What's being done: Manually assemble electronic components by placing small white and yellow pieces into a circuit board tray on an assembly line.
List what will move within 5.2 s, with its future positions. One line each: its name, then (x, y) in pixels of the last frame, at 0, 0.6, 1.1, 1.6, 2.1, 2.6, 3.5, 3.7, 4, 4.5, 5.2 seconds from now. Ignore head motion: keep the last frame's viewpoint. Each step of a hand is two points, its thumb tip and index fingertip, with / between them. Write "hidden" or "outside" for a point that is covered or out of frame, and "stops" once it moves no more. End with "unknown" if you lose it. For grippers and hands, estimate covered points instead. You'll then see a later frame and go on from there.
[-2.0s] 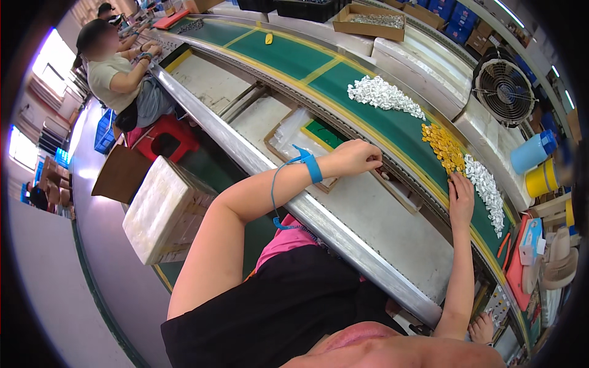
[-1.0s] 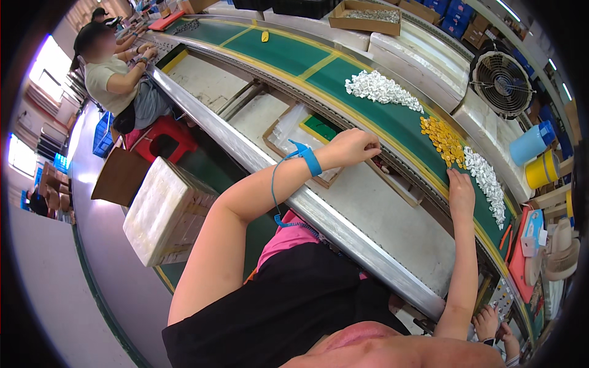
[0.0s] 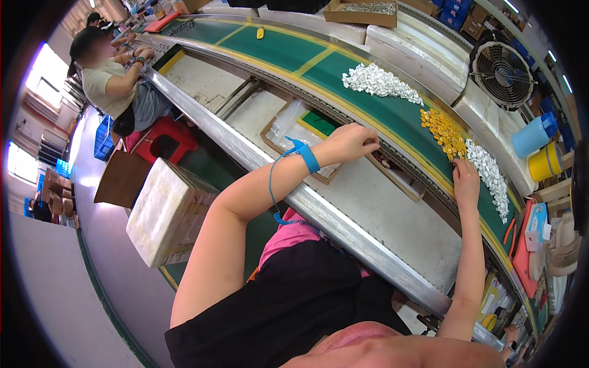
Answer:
grey-green circuit board panel: hidden hidden (190, 66) (190, 66) (190, 66) (190, 66) (193, 70) (208, 75) (252, 104) (356, 172) (376, 195)
left hand: (376, 147)/(372, 144) (376, 147)/(372, 144) (411, 130)/(413, 127) (415, 129)/(417, 128) (408, 119)/(411, 116) (227, 71)/(229, 68) (186, 80)/(187, 79) (201, 90)/(202, 88) (248, 128)/(254, 123) (352, 219)/(367, 215) (382, 148)/(384, 144)
right hand: (458, 169)/(457, 161) (483, 177)/(479, 172) (481, 179)/(478, 174) (481, 177)/(477, 173) (480, 178)/(478, 172) (484, 181)/(481, 171) (487, 182)/(486, 172) (486, 181)/(483, 173) (481, 182)/(478, 179) (446, 201)/(442, 198) (410, 180)/(409, 175)

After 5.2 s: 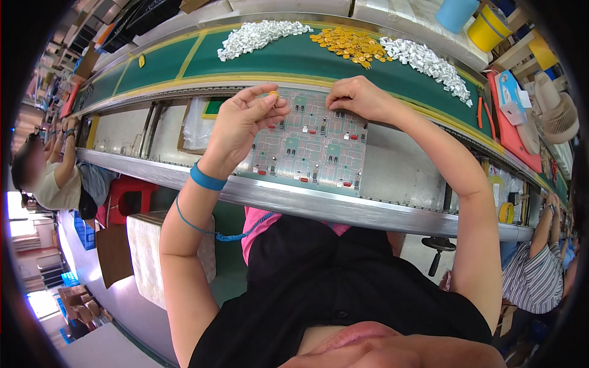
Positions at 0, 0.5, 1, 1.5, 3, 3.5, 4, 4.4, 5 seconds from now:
bunch of small yellow components: hidden hidden hidden hidden (338, 74) (342, 91) (345, 98) (334, 127) hidden
bunch of small yellow components: (273, 94) hidden hidden hidden (287, 86) hidden hidden hidden (277, 88)
left hand: (272, 95)/(278, 90) (263, 85)/(269, 88) (281, 90)/(282, 92) (269, 86)/(275, 87) (287, 95)/(286, 89) (288, 100)/(286, 94) (287, 98)/(290, 95) (288, 99)/(291, 97) (282, 89)/(287, 80)
right hand: (334, 108)/(331, 104) (335, 107)/(332, 105) (340, 107)/(338, 104) (336, 106)/(333, 105) (345, 81)/(335, 76) (350, 85)/(340, 81) (350, 98)/(344, 97) (341, 128)/(336, 125) (333, 152)/(329, 150)

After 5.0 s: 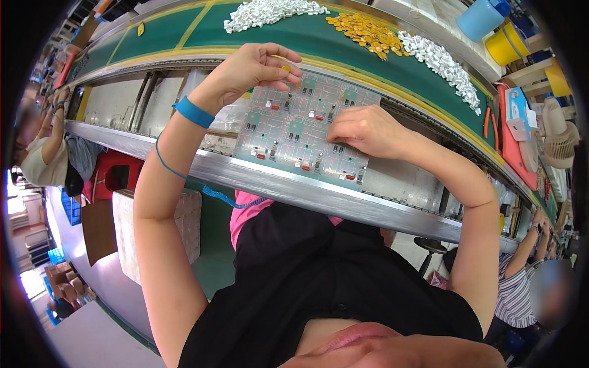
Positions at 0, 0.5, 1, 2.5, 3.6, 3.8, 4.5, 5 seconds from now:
left hand: (292, 70)/(297, 61) (279, 76)/(279, 79) (250, 75)/(249, 70) (262, 75)/(263, 71) (285, 77)/(286, 67) (281, 46)/(275, 41) (272, 25)/(269, 22) (274, 28)/(272, 26)
right hand: (338, 142)/(334, 140) (341, 148)/(336, 145) (345, 109)/(329, 93) (295, 130)/(291, 127) (387, 59)/(382, 52) (390, 58)/(387, 53) (296, 117)/(290, 115) (281, 124)/(281, 123)

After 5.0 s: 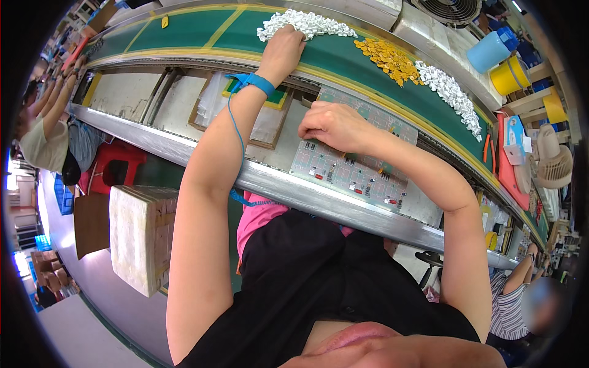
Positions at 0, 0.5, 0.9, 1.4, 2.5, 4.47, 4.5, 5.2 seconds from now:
bunch of small white connectors: hidden hidden hidden (277, 27) (316, 40) hidden hidden (401, 113)
left hand: (302, 44)/(300, 42) (298, 44)/(300, 41) (300, 47)/(305, 44) (274, 22)/(276, 18) (315, 38)/(314, 38) (393, 120)/(391, 117) (392, 120)/(390, 116) (403, 111)/(400, 111)
right hand: (306, 137)/(305, 136) (311, 145)/(309, 143) (374, 121)/(365, 114) (455, 115)/(454, 111) (448, 114)/(449, 111) (425, 118)/(430, 118) (425, 119)/(428, 118) (402, 163)/(396, 161)

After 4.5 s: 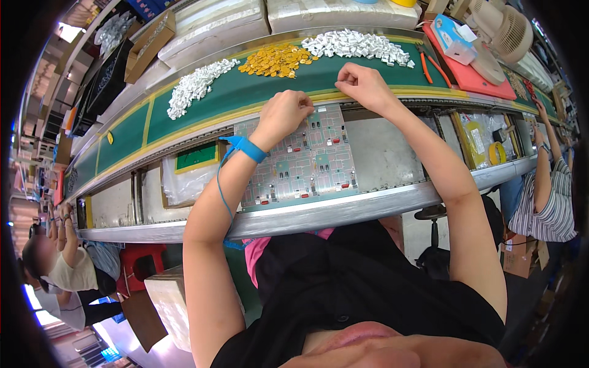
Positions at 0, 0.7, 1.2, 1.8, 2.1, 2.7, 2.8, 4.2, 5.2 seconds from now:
bunch of small white connectors: hidden (306, 102) (299, 104) (303, 124) hidden hidden hidden (256, 94) hidden
bunch of small white connectors: hidden hidden hidden hidden (325, 67) (342, 53) (351, 45) (293, 107) (314, 105)
left hand: (310, 110)/(308, 107) (305, 99)/(306, 100) (297, 97)/(299, 96) (300, 125)/(300, 124) (315, 142)/(315, 140) (321, 141)/(321, 141) (305, 123)/(305, 122) (252, 92)/(256, 89) (278, 114)/(278, 113)
right hand: (340, 87)/(344, 84) (337, 144)/(333, 145) (335, 151)/(331, 147) (329, 56)/(325, 52) (328, 66)/(328, 64) (341, 43)/(337, 46) (349, 35)/(342, 40) (292, 113)/(290, 108) (298, 95)/(290, 97)

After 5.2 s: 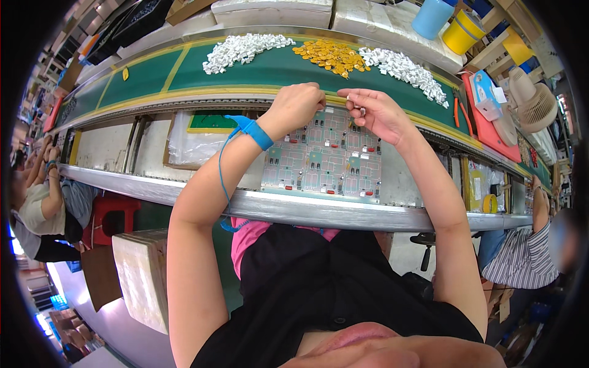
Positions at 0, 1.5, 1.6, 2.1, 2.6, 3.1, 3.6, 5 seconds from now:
bunch of small white connectors: hidden hidden (294, 72) hidden hidden hidden hidden (276, 91)
bunch of small white connectors: (360, 110) (350, 118) (351, 115) (352, 105) (349, 114) (338, 108) (329, 110) (327, 96)
left hand: (319, 106)/(319, 106) (281, 61)/(283, 59) (291, 72)/(293, 72) (317, 137)/(316, 133) (315, 144)/(313, 144) (317, 147)/(315, 145) (304, 118)/(307, 108) (277, 86)/(277, 87)
right hand: (350, 96)/(339, 95) (340, 127)/(331, 120) (343, 120)/(332, 111) (346, 106)/(340, 97) (345, 101)/(342, 108) (341, 106)/(333, 105) (332, 113)/(327, 108) (327, 96)/(318, 84)

